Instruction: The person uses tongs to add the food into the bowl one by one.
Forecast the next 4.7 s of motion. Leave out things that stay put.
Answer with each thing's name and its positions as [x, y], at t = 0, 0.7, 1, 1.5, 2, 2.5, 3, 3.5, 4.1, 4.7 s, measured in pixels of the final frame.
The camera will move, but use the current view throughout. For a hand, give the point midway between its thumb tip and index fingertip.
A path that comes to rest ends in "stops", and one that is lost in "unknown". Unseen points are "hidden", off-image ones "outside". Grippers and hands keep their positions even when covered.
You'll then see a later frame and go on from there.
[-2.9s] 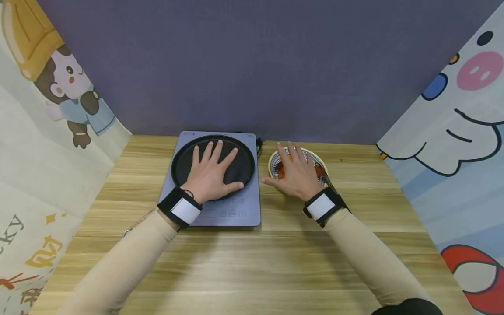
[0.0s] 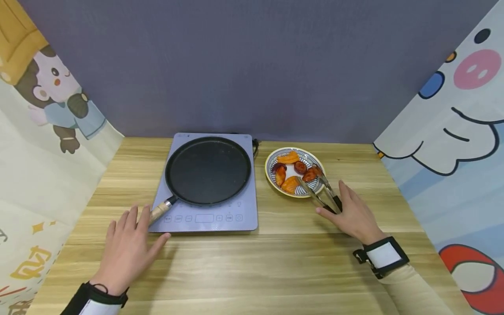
metal tongs with black grips: [324, 193] [324, 193] [324, 193] [324, 193] [325, 195] [325, 195] [328, 191] [327, 189] [325, 182] [325, 177]
right hand: [334, 195] [336, 205] [336, 206] [335, 208] [334, 207] [334, 208] [339, 204] [338, 199] [338, 190] [335, 182]

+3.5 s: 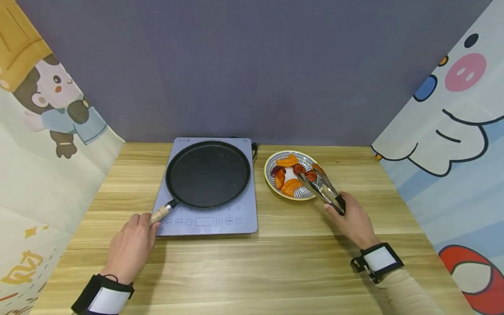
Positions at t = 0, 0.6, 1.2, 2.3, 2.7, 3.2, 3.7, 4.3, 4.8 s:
metal tongs with black grips: [325, 189] [324, 182] [324, 178] [325, 170] [323, 167] [319, 164] [314, 161] [314, 161] [317, 164]
right hand: [337, 201] [337, 192] [334, 184] [327, 171] [324, 167] [321, 162] [317, 160] [316, 164] [319, 168]

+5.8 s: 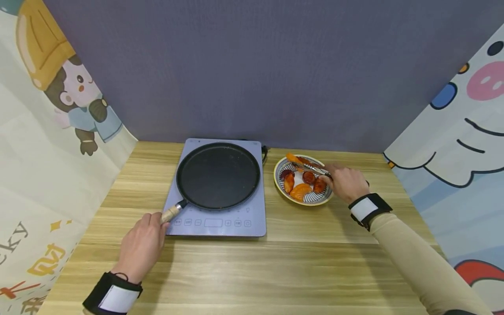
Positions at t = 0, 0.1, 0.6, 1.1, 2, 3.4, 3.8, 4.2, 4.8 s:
metal tongs with black grips: [329, 173] [329, 173] [329, 169] [314, 162] [292, 157] [257, 156] [253, 156] [252, 156] [256, 157]
orange chicken wing: [296, 160] [296, 160] [295, 156] [280, 151] [259, 146] [227, 153] [225, 155] stops
right hand: [326, 173] [326, 173] [324, 169] [312, 165] [291, 160] [258, 158] [254, 158] [252, 159] [258, 159]

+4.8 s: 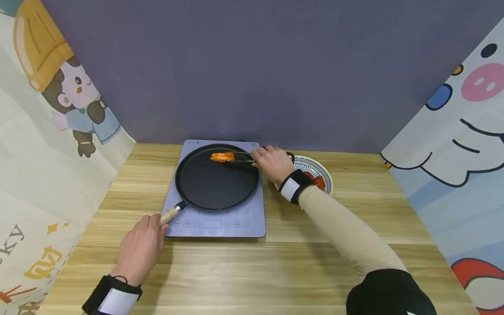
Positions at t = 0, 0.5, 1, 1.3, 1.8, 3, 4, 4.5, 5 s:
metal tongs with black grips: [255, 157] [255, 155] [255, 154] [259, 158] [271, 163] [299, 180] [317, 182] [324, 185] [330, 186]
right hand: [257, 160] [256, 156] [254, 156] [259, 164] [271, 164] [302, 185] [320, 188] [330, 189] [336, 190]

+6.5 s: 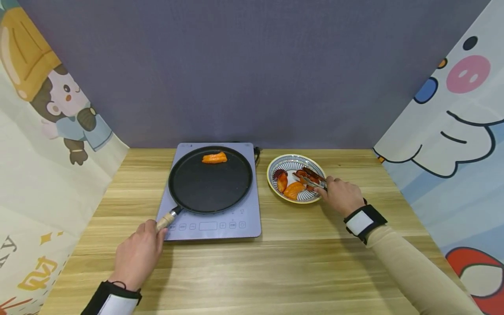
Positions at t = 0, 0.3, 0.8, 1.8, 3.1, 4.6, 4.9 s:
metal tongs with black grips: [321, 184] [321, 184] [321, 184] [324, 182] [318, 175] [295, 170] [290, 171]
round dark red meat piece: [302, 174] [301, 174] [301, 174] [302, 171] [296, 165] [271, 161] [267, 162]
right hand: [328, 189] [328, 189] [328, 189] [329, 186] [324, 179] [299, 176] [294, 176]

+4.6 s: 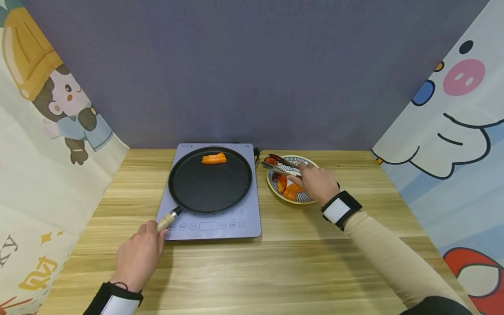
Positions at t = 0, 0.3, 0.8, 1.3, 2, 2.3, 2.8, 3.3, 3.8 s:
metal tongs with black grips: [295, 171] [289, 171] [280, 170] [273, 170] [258, 172] [257, 172] stops
round dark red meat piece: [271, 162] [266, 163] [257, 162] [249, 163] [235, 165] [233, 167] stops
right hand: [298, 177] [293, 177] [285, 175] [275, 176] [261, 177] [259, 178] stops

